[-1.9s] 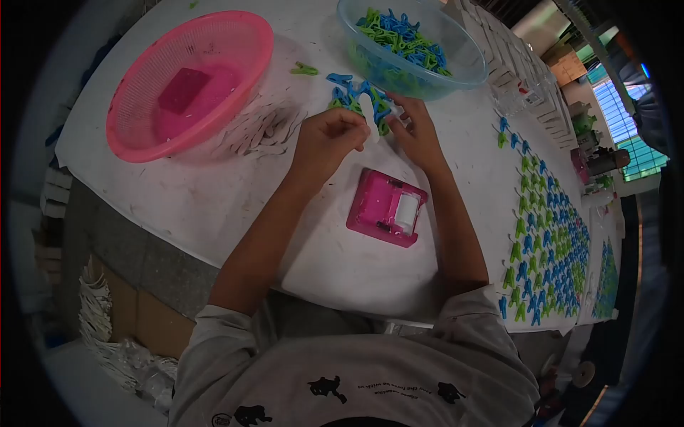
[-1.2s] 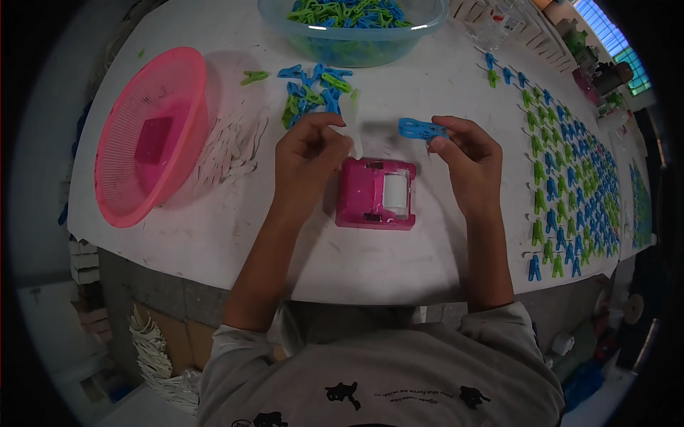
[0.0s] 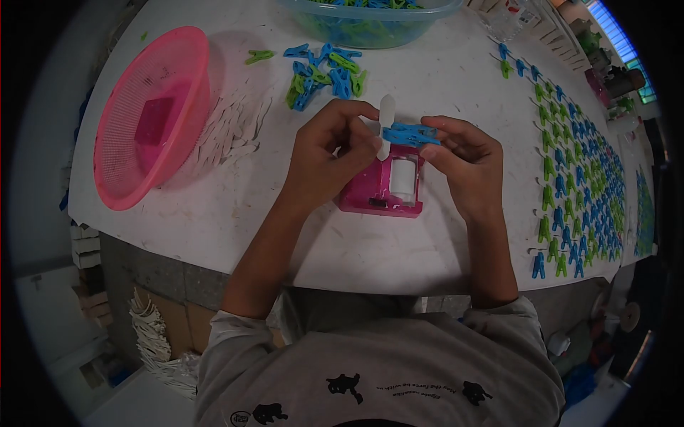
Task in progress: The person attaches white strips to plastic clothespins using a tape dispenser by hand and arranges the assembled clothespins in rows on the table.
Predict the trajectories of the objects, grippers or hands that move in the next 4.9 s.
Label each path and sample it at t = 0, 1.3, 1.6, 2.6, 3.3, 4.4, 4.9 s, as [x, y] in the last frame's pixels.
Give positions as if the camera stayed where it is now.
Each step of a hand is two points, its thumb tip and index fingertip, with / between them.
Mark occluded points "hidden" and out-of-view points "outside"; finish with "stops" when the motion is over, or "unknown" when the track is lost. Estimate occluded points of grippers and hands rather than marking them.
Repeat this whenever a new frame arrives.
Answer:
blue clothespin: [410, 135] [411, 136] [411, 134] [423, 160] [413, 170] [431, 177] [440, 178]
white strip: [386, 126] [387, 129] [386, 129] [402, 151] [380, 151] [410, 172] [420, 174]
left hand: [377, 145]/[373, 115] [375, 146]/[376, 117] [375, 146]/[376, 117] [386, 163]/[389, 144] [352, 143]/[359, 128] [350, 143]/[358, 123] [349, 143]/[357, 123]
right hand: [422, 147]/[424, 119] [421, 148]/[422, 117] [421, 147]/[422, 116] [409, 170]/[412, 149] [403, 173]/[397, 159] [428, 181]/[419, 165] [439, 184]/[432, 171]

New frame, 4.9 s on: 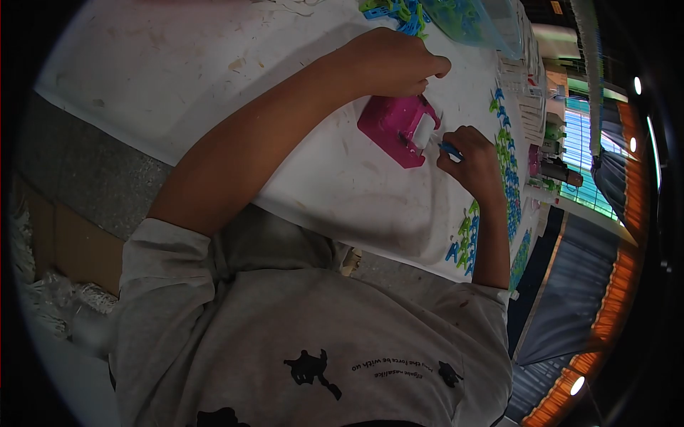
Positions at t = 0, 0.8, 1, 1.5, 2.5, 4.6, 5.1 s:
blue clothespin: [451, 151] [496, 135] [491, 125] [478, 138] [460, 138] [462, 136] [476, 132]
white strip: [435, 139] [487, 130] [487, 117] [485, 127] [471, 129] [472, 127] [474, 122]
left hand: [415, 79]/[432, 71] [420, 83]/[433, 75] [426, 86]/[439, 77] [469, 129]/[499, 78] [462, 127]/[487, 91] [461, 125]/[482, 89] [470, 126]/[494, 76]
right hand: [446, 154]/[449, 143] [499, 141]/[489, 130] [498, 130]/[488, 122] [471, 145]/[479, 139] [453, 147]/[461, 139] [455, 146]/[461, 138] [473, 138]/[474, 131]

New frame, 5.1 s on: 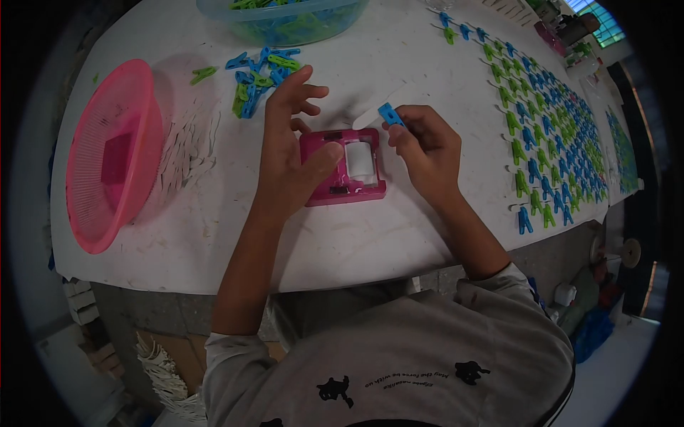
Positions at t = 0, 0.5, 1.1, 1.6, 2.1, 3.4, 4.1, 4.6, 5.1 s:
blue clothespin: [391, 116] [462, 92] [461, 97] [465, 92] [480, 46] [474, 51] stops
white strip: [377, 111] [451, 86] [447, 90] [450, 82] [466, 42] stops
left hand: [340, 146]/[309, 74] [320, 130]/[324, 111] [317, 129]/[322, 117] [311, 128]/[315, 117] [303, 126]/[307, 115] [305, 122]/[309, 113] unknown
right hand: [390, 128]/[390, 116] [464, 96]/[469, 101] [464, 105]/[473, 103] [471, 97]/[476, 96] [479, 53]/[485, 57] [473, 54]/[481, 56] [472, 54]/[480, 55] [472, 61]/[482, 65] [472, 59]/[476, 64]

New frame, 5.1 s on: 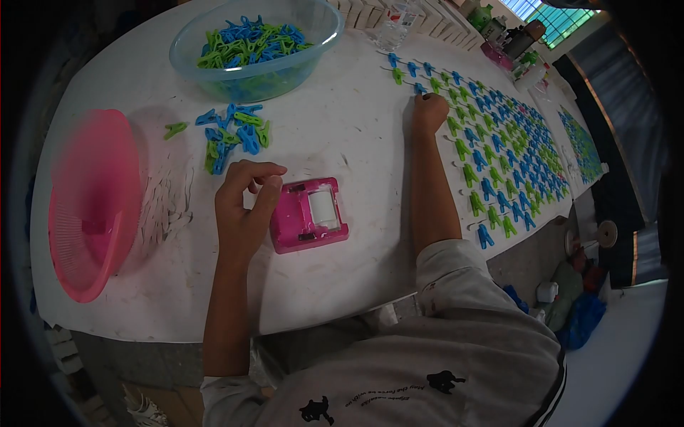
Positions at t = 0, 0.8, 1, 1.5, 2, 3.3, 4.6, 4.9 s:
right hand: [419, 96]/[423, 100] [419, 87]/[423, 96] [451, 110]/[427, 144] [404, 362]/[357, 331] [371, 136]/[364, 159] [341, 157]/[336, 154] [320, 203]/[317, 191] [319, 203]/[319, 193]

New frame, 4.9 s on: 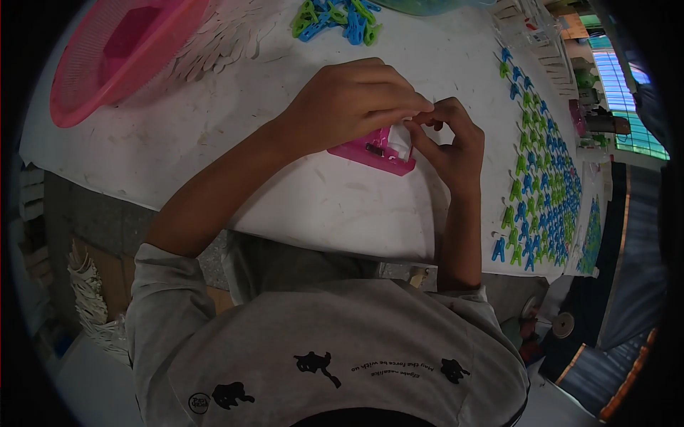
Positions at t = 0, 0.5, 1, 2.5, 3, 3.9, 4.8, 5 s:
green clothespin: [371, 34] [371, 34] [371, 34] [371, 34] [371, 34] [371, 34] [420, 76] [420, 95]
white strip: hidden [406, 115] [408, 120] [422, 128] [419, 112] [363, 31] [363, 32] [371, 40]
left hand: [403, 114]/[422, 102] [397, 109]/[404, 99] [388, 114]/[396, 109] [394, 123]/[393, 115] [390, 124]/[391, 114] [359, 42]/[352, 38] [359, 39]/[354, 32] [365, 46]/[361, 39]
right hand: [410, 125]/[420, 116] [416, 128]/[418, 117] [422, 136]/[420, 120] [441, 140]/[434, 123] [428, 115]/[426, 88] [417, 29]/outside [421, 83]/[422, 59] [431, 100]/[428, 82]

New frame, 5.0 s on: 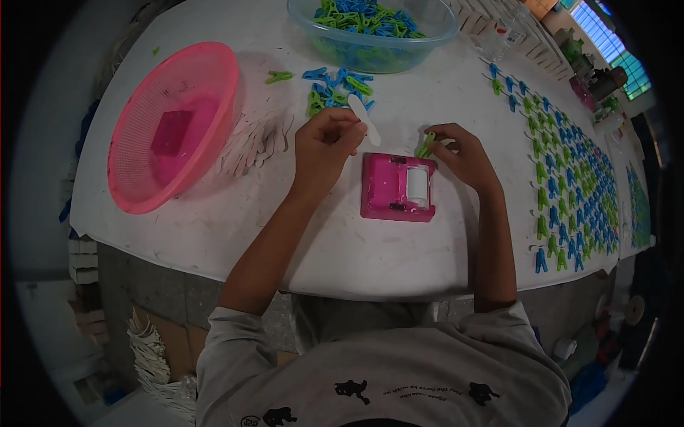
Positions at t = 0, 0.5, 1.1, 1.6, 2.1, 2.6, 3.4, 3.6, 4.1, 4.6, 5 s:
green clothespin: [425, 146] [442, 120] [428, 137] [418, 142] [412, 144] [412, 144] [409, 142] [410, 142] [416, 155] [427, 164] [431, 168]
white strip: [364, 121] [373, 129] [380, 135] [392, 138] [394, 140] [393, 140] [392, 140] [393, 141] [395, 151] [404, 160] [402, 162]
left hand: [362, 127]/[357, 122] [372, 138]/[365, 131] [378, 144]/[371, 136] [383, 147]/[381, 134] [385, 150]/[385, 135] [384, 150]/[384, 136] [383, 149]/[383, 138] [383, 149]/[382, 138] [387, 161]/[386, 150] [393, 172]/[391, 163] [379, 159]/[380, 150]
right hand: [435, 148]/[428, 132] [453, 126]/[451, 118] [438, 145]/[442, 130] [428, 149]/[434, 130] [422, 151]/[425, 129] [420, 150]/[424, 130] [419, 151]/[423, 132] [417, 152]/[422, 131] [407, 166]/[408, 147] [416, 175]/[415, 157] [417, 177]/[416, 161]

